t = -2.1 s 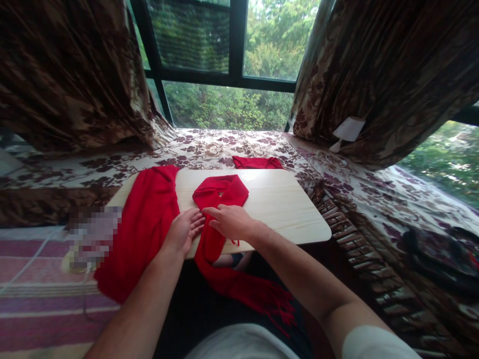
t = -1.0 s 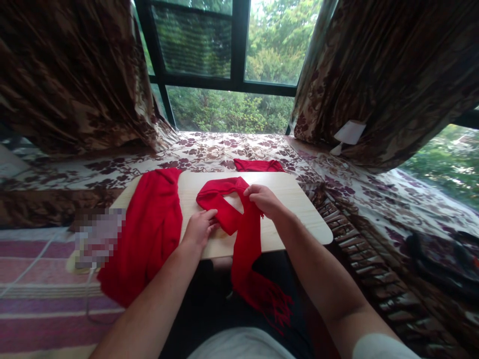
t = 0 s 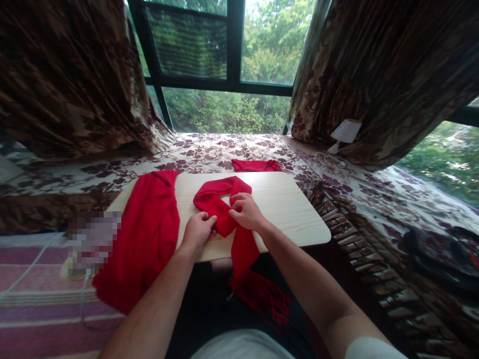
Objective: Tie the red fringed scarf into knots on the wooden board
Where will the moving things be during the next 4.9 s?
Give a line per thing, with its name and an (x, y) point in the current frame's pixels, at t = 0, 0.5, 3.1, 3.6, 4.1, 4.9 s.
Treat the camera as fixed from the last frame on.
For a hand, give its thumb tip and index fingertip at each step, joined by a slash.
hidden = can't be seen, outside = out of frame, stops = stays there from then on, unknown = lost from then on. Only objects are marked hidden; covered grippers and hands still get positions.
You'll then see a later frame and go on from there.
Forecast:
red fringed scarf: (226, 216) (223, 209) (219, 206) (226, 204) stops
left hand: (219, 216)/(212, 222) (209, 212)/(209, 221) unknown
right hand: (231, 210)/(232, 214) (230, 199)/(230, 203) (224, 207)/(233, 209) (237, 196)/(239, 197) (235, 193)/(235, 199) (232, 203)/(232, 205)

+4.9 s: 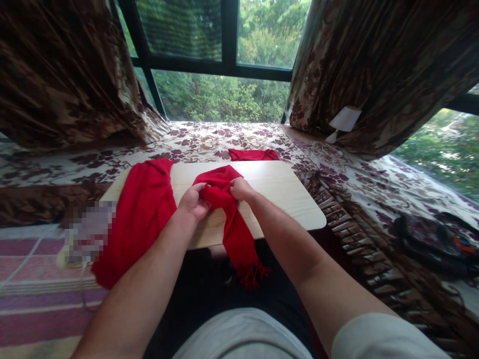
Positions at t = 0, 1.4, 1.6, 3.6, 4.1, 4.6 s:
red fringed scarf: (222, 194) (219, 194) (220, 193) (209, 193) (212, 196) (221, 195)
left hand: (208, 186)/(207, 181) (199, 187)/(198, 184) unknown
right hand: (229, 192)/(229, 194) (233, 193)/(228, 194) (232, 192)/(229, 194) (229, 192)/(226, 194) (228, 191)/(227, 194) (231, 181)/(231, 184)

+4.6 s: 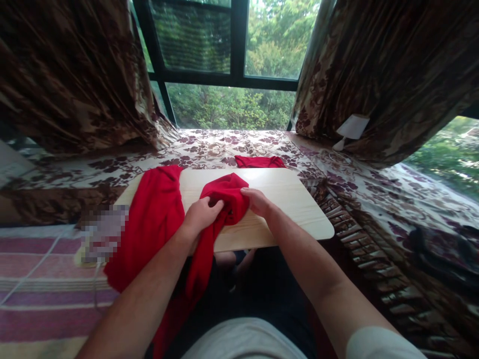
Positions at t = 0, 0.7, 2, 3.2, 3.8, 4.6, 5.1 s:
red fringed scarf: (228, 201) (230, 197) (229, 201) (232, 210) (239, 201) stops
left hand: (221, 202)/(216, 205) (227, 203)/(225, 203) (236, 209)/(227, 202) (216, 193)/(214, 194) (227, 179)/(227, 177) (240, 170)/(240, 169) (235, 171)/(234, 170)
right hand: (237, 189)/(237, 191) (236, 190)/(236, 196) (238, 198)/(242, 198) (232, 191)/(236, 192) (251, 184)/(250, 181) (242, 180)/(243, 179) (247, 176)/(247, 176)

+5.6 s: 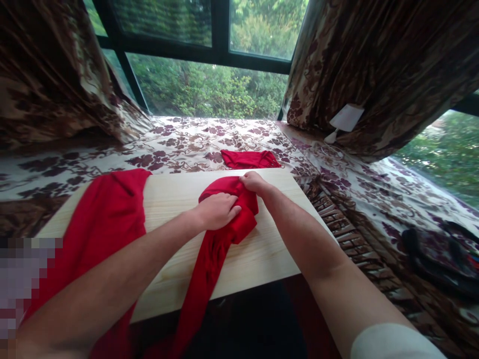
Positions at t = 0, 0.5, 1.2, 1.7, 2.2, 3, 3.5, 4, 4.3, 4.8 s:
red fringed scarf: (237, 217) (237, 216) (229, 225) (224, 220) (227, 224) (227, 222) (235, 211) (232, 211) (226, 215) (233, 214)
left hand: (241, 208)/(239, 206) (236, 209)/(233, 207) (229, 211)/(234, 196) (221, 212)/(227, 199) (228, 218)/(227, 198) (222, 215)/(225, 199) (229, 235)/(240, 213) (225, 222)/(231, 216) (221, 219)/(229, 216) (228, 215)/(231, 215)
right hand: (240, 178)/(240, 185) (234, 177)/(235, 178) (228, 203)/(228, 190) (227, 203)/(226, 194) outside/(154, 341) outside/(162, 346) (196, 356)/(178, 330) (205, 343)/(185, 322) (256, 300)/(254, 297) (279, 238)/(274, 235)

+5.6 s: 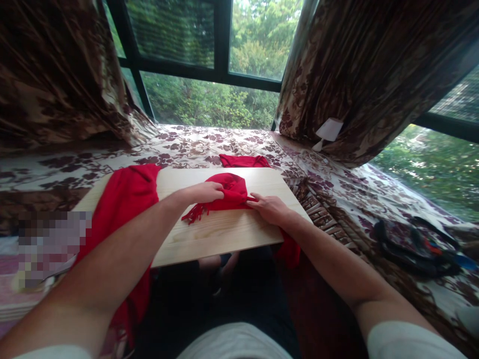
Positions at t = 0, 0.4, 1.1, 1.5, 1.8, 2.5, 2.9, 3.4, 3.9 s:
red fringed scarf: (231, 196) (232, 197) (230, 196) (231, 195) (232, 195) (240, 207) stops
left hand: (223, 199)/(224, 199) (225, 216)/(229, 208) unknown
right hand: (256, 206)/(245, 202) (254, 212)/(253, 208) (258, 212)/(255, 204) (273, 197)/(271, 197) (279, 168)/(279, 165) (285, 196)/(277, 193) (278, 180)/(287, 183) (272, 174)/(272, 173) (229, 156)/(228, 148)

